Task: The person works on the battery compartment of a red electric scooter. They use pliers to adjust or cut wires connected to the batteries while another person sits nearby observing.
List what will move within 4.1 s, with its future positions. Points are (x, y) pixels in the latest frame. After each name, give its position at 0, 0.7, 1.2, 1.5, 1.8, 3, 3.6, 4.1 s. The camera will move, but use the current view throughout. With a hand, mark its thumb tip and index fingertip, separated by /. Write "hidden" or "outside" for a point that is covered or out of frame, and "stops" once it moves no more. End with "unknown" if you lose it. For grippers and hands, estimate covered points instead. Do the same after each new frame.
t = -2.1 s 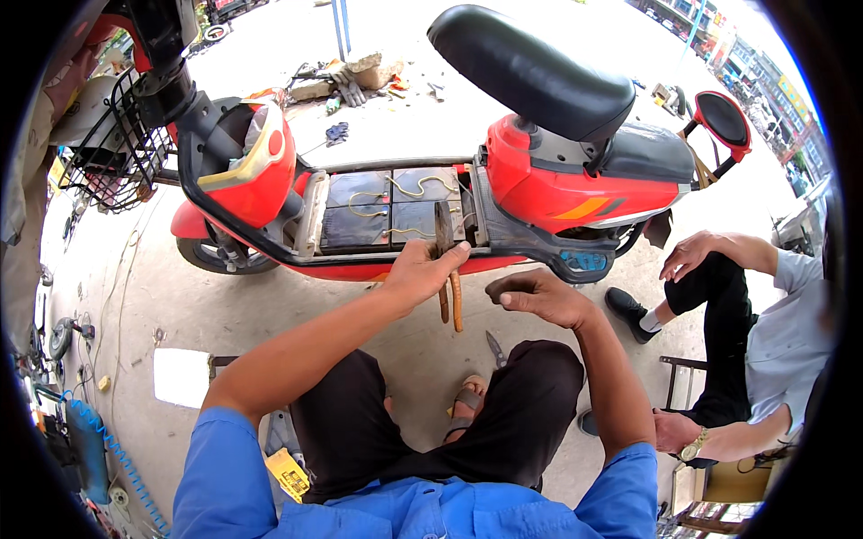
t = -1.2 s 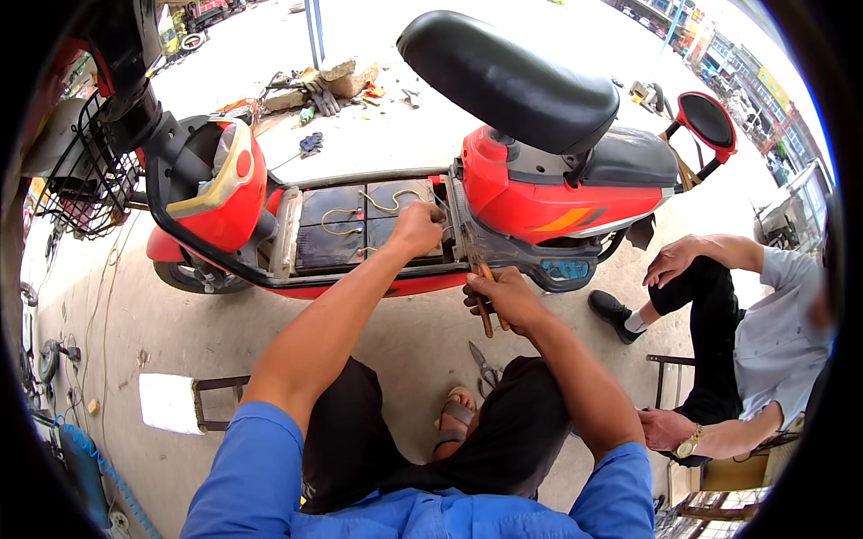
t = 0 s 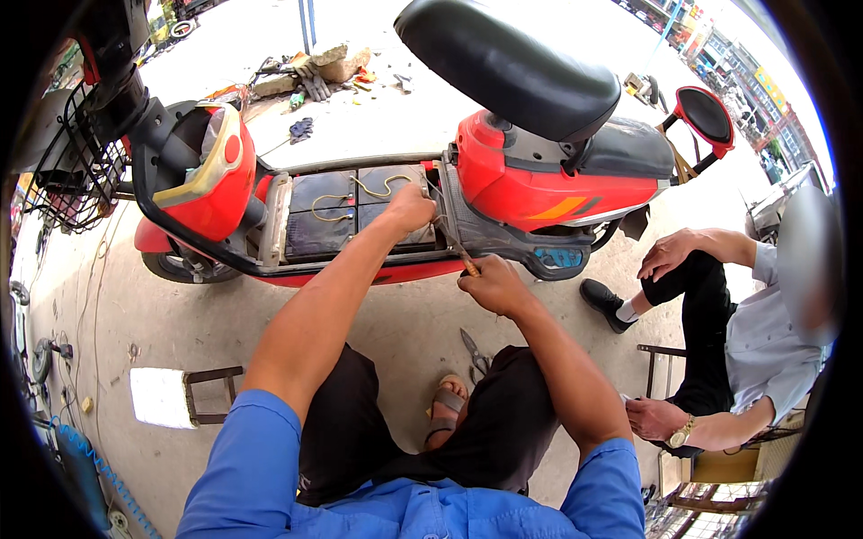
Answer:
left hand: (431, 208)/(430, 215) (427, 214)/(435, 210) (425, 214)/(433, 208) (423, 214)/(432, 205) (424, 215)/(433, 206) (416, 219)/(424, 213) (410, 227)/(420, 216) (410, 230)/(420, 221)
right hand: (463, 281)/(480, 286) (463, 279)/(470, 275) (461, 273)/(458, 275) (463, 270)/(447, 262) (465, 269)/(445, 258) (449, 267)/(448, 264) (465, 267)/(467, 267) (480, 267)/(486, 270)

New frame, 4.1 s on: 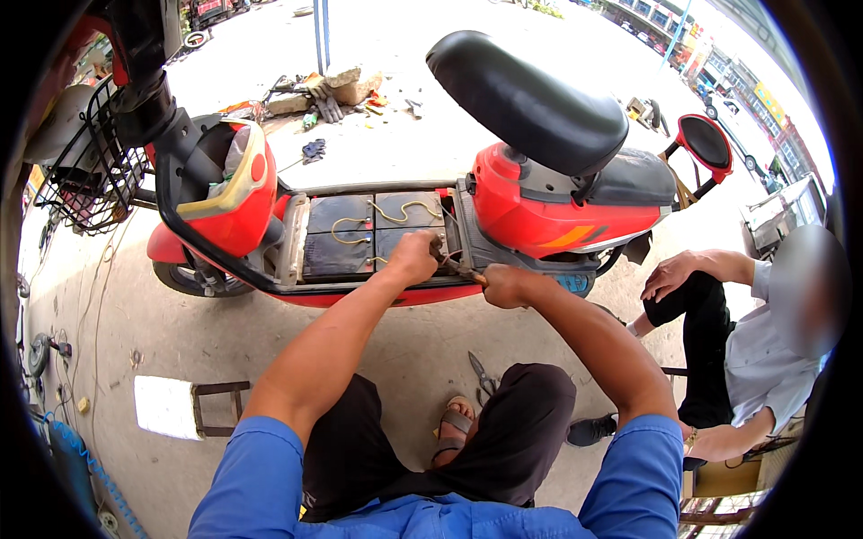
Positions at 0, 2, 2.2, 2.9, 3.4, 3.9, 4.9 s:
right hand: (492, 291)/(498, 295) (478, 292)/(493, 306) (485, 291)/(490, 293) (488, 296)/(491, 294) (486, 297)/(487, 298) (483, 302)/(489, 305) (473, 285)/(468, 304)

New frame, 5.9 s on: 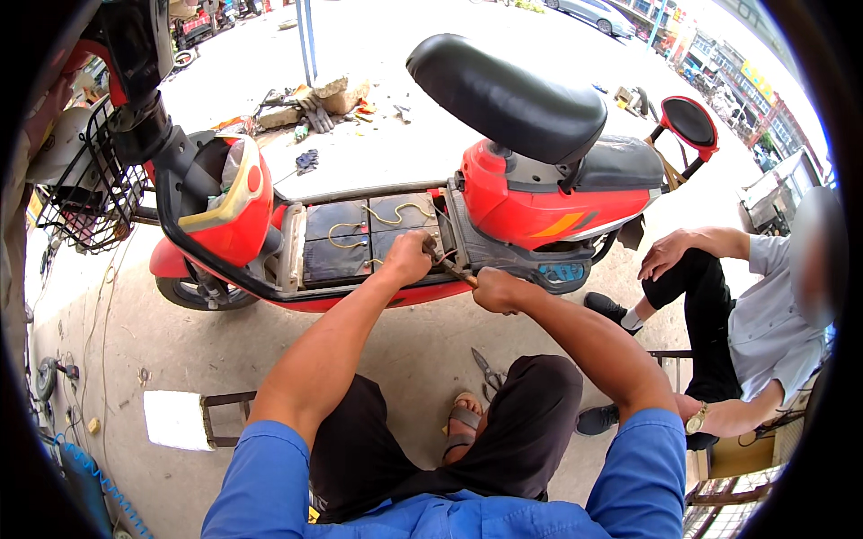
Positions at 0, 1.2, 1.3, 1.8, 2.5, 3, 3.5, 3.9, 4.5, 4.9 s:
orange-handled pliers: (468, 278) (472, 279) (471, 280) (472, 280) (476, 285) (466, 290) (479, 305) (482, 307) (507, 299) (501, 277)
dark battery connector with leads: (431, 248) (438, 247) (436, 246) (446, 258) (451, 262) (449, 261) (453, 267) (453, 260) (449, 279) (442, 270)
left hand: (424, 254)/(430, 246) (429, 255)/(435, 246) (428, 254)/(434, 245) (423, 271)/(417, 252) (419, 267)/(422, 250) (418, 268)/(421, 251) (455, 278)/(452, 269) (460, 267)/(455, 265) (462, 274)/(458, 280) (448, 266)/(449, 273)
right hand: (480, 291)/(490, 300) (486, 295)/(495, 300) (485, 296)/(494, 299) (480, 304)/(491, 305) (484, 297)/(497, 295) (469, 315)/(479, 322) (481, 325)/(480, 329) (489, 328)/(485, 332) (507, 320)/(504, 323) (497, 294)/(497, 300)

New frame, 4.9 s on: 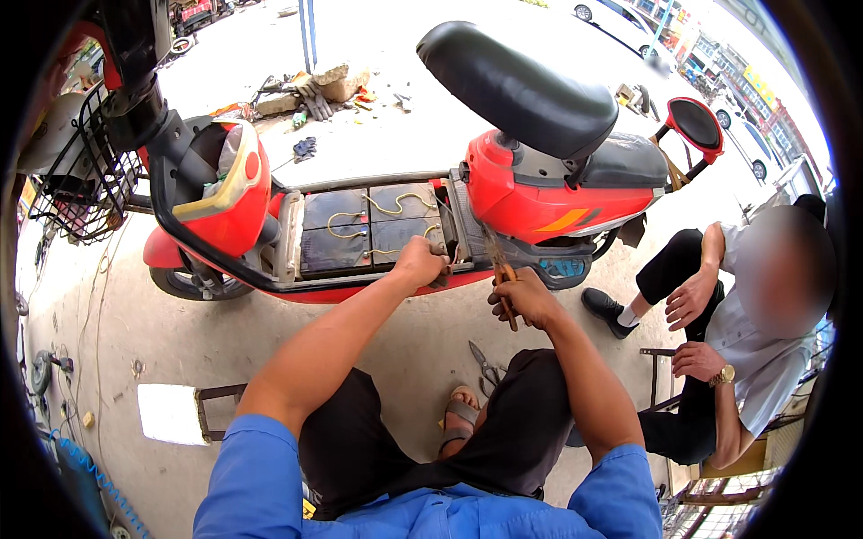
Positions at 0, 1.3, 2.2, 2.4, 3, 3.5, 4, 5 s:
orange-handled pliers: (502, 271) (474, 234) (469, 238) (468, 241) stops
left hand: (448, 259)/(449, 265) (417, 215)/(412, 212) (427, 217)/(421, 218) (430, 217)/(425, 218) (432, 217)/(426, 217) (423, 239)/(418, 226) (422, 232)/(420, 230) (416, 225)/(415, 227)
right hand: (497, 288)/(497, 294) (470, 251)/(468, 259) (473, 253)/(479, 250) (472, 255)/(481, 251) (462, 248)/(472, 256) (473, 256)/(473, 266) (472, 257)/(465, 258) (466, 262)/(471, 257)

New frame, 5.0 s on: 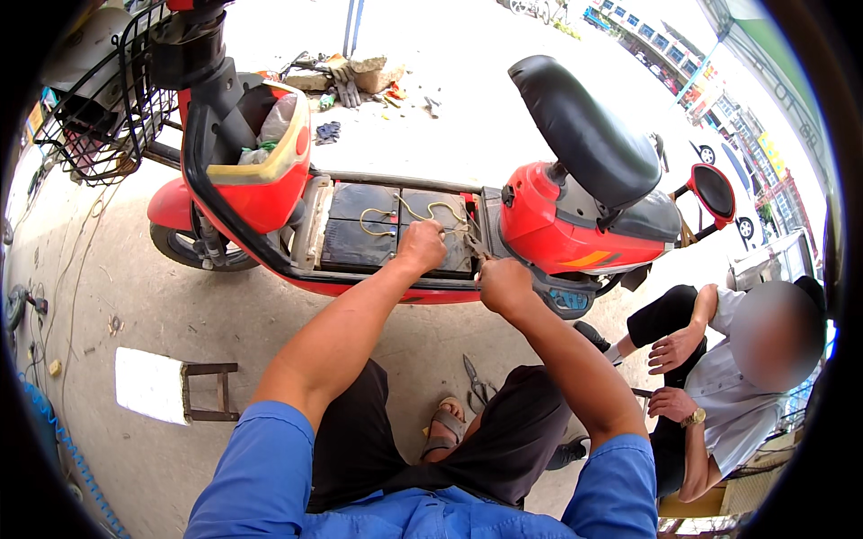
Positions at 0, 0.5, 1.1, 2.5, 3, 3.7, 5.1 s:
orange-handled pliers: (484, 259) (485, 262) (486, 271) (401, 288) (397, 282) (400, 280) (407, 283)
left hand: (442, 235)/(439, 236) (443, 237)/(441, 238) (440, 237)/(434, 242) (394, 207)/(397, 220) (384, 204)/(387, 217) stops
right hand: (486, 279)/(489, 275) (488, 279)/(486, 286) (494, 288)/(480, 278) (412, 312)/(397, 286) (395, 304)/(390, 293) (401, 303)/(397, 305) (407, 302)/(412, 309)

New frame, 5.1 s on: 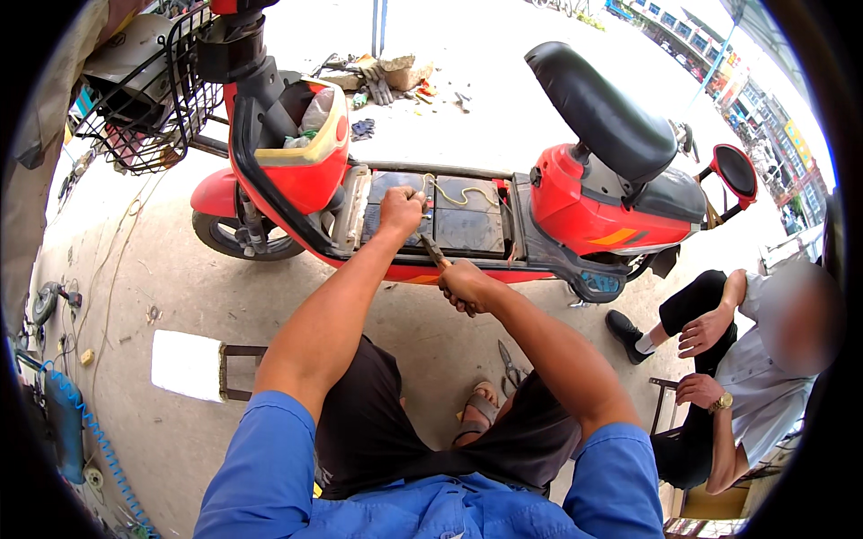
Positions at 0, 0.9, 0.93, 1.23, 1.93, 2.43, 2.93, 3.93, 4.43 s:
orange-handled pliers: (442, 263) (442, 265) (441, 266) (440, 271) (449, 258) (433, 285) (486, 250) (462, 227) (456, 231)
long yellow jumper wire: (421, 213) (414, 211) (413, 211) (414, 220) (422, 220) (390, 180) (390, 270) (404, 336) (404, 336)
short looped yellow wire: hidden hidden hidden hidden hidden (404, 208) (404, 208) (414, 203) (416, 194)
left hand: (420, 193)/(421, 206) (417, 195)/(419, 207) (415, 193)/(417, 205) (413, 190)/(416, 202) (422, 198)/(422, 208) (399, 178)/(403, 192) (406, 265)/(404, 272) (415, 197)/(417, 210) (419, 194)/(421, 206)
right hand: (442, 282)/(447, 288) (447, 283)/(451, 292) (444, 283)/(445, 292) (439, 281)/(434, 283) (447, 267)/(460, 274) (436, 305)/(442, 310) (480, 268)/(483, 271) (467, 237)/(477, 239) (454, 238)/(466, 237)

